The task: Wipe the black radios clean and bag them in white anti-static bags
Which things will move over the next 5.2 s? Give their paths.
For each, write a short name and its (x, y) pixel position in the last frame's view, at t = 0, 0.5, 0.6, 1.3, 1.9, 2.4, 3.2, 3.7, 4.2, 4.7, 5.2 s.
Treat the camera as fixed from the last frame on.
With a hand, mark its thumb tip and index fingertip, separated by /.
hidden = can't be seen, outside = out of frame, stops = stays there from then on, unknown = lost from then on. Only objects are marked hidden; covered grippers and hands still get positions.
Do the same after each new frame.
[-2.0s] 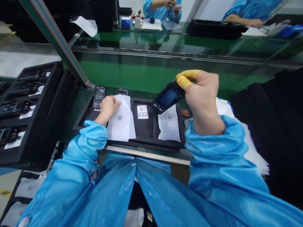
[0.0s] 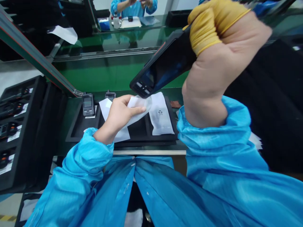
black handheld radio: (166, 63) (159, 77) (159, 77) (161, 75) (156, 82) hidden hidden hidden hidden hidden hidden
black handheld radio: (111, 96) (111, 96) (111, 96) (111, 96) (111, 96) (111, 96) (111, 96) (117, 87) (130, 65) (130, 55) (128, 67)
white anti-static bag: (139, 107) (137, 108) (137, 108) (141, 100) (149, 93) (138, 86) (134, 117) stops
white anti-static bag: (116, 126) (116, 126) (116, 126) (116, 126) (116, 126) (116, 126) (114, 121) (99, 116) (101, 110) (113, 104) (113, 112)
left hand: (148, 109)/(140, 105) (143, 103)/(136, 100) (142, 101)/(136, 103) (137, 88)/(144, 89) (154, 60)/(154, 61) (125, 40)/(148, 42) (108, 111)/(103, 112) (90, 100)/(93, 103) (103, 98)/(101, 104) (118, 102)/(107, 91) (112, 96)/(111, 92)
right hand: outside/(194, 11) (177, 37)/(174, 38) (175, 39)/(172, 39) (180, 22)/(167, 32) (162, 43)/(158, 49) (131, 98)/(136, 76) (120, 90)/(121, 87) (107, 89)/(109, 92) (139, 23)/(136, 31) outside/(147, 1) (134, 19)/(133, 35)

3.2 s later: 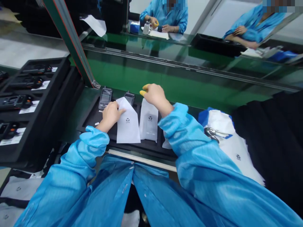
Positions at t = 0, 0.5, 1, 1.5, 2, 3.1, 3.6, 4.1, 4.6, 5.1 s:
black handheld radio: (129, 98) (144, 91) (177, 75) (202, 67) (192, 78) (184, 88) (172, 100) (165, 100) (171, 93) (186, 91)
white anti-static bag: (127, 122) (120, 113) (128, 109) (147, 108) (146, 116) (139, 121) (136, 122) (143, 120) (145, 118) (155, 113)
left hand: (124, 110)/(119, 110) (118, 96)/(115, 99) (135, 98)/(128, 103) (153, 108)/(141, 92) (152, 101)/(145, 95) (146, 120)/(138, 108) (147, 115)/(137, 101) (149, 115)/(143, 114) (154, 118)/(141, 98) (157, 106)/(153, 108)
right hand: (141, 93)/(142, 90) (129, 89)/(129, 91) (204, 37)/(196, 44) (261, 12)/(240, 21) (218, 34)/(206, 49) (209, 56)/(204, 60) (192, 73)/(187, 75) (181, 75)/(177, 77) (192, 62)/(185, 68) (198, 43)/(184, 61)

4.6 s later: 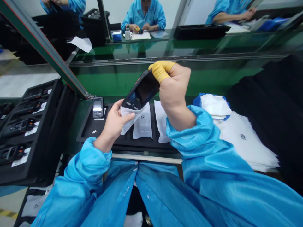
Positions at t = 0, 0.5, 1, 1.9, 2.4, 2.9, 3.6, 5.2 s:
black handheld radio: (142, 91) (144, 89) (137, 99) hidden hidden hidden hidden hidden
black handheld radio: (98, 108) (98, 108) (98, 108) (98, 108) (98, 108) (98, 108) (98, 108) (67, 98)
white anti-static bag: (129, 118) (132, 112) (133, 104) (124, 101) (120, 113) (118, 118) stops
white anti-static bag: hidden hidden hidden (243, 134) (243, 134) (194, 129) (114, 121) (78, 133)
left hand: (137, 115)/(125, 101) (131, 105)/(135, 107) (132, 90)/(135, 92) (110, 73)/(121, 77) unknown
right hand: (152, 62)/(149, 68) (142, 49)/(142, 64) (130, 80)/(132, 84) unknown

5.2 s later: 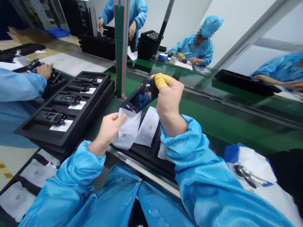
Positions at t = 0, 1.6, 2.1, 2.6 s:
white anti-static bag: (126, 129) (129, 115) (124, 124) (108, 133)
black foam tray: (28, 186) (28, 186) (28, 186) (34, 179)
left hand: (129, 115)/(126, 118) (115, 120)/(104, 102) (4, 186)/outside (3, 220)/(6, 221)
right hand: (156, 71)/(148, 77) (128, 113)/(129, 114) (123, 121)/(129, 120) (88, 170)/(88, 159)

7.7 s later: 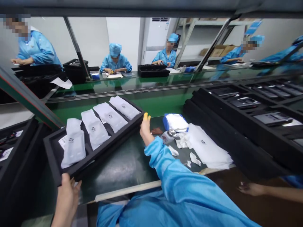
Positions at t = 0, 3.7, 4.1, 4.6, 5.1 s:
white anti-static bag: (110, 117) (159, 97) hidden hidden hidden
white anti-static bag: (95, 129) (151, 97) hidden hidden hidden
white anti-static bag: (73, 143) (142, 98) hidden hidden hidden
black foam tray: (97, 137) (158, 100) hidden hidden hidden
black foam tray: hidden (117, 160) (109, 165) (113, 158) (113, 158)
black handheld radio: hidden (120, 155) (121, 164) (123, 161) (119, 157)
black handheld radio: hidden (150, 153) (143, 160) (144, 158) (136, 157)
left hand: (65, 170)/(68, 167) (105, 172)/(109, 169) (113, 178)/(117, 193) (130, 169)/(118, 153) (122, 163)/(112, 150)
right hand: (144, 112)/(145, 113) (164, 161)/(159, 151) (154, 163)/(152, 155) (145, 166)/(150, 160) (137, 166)/(138, 152)

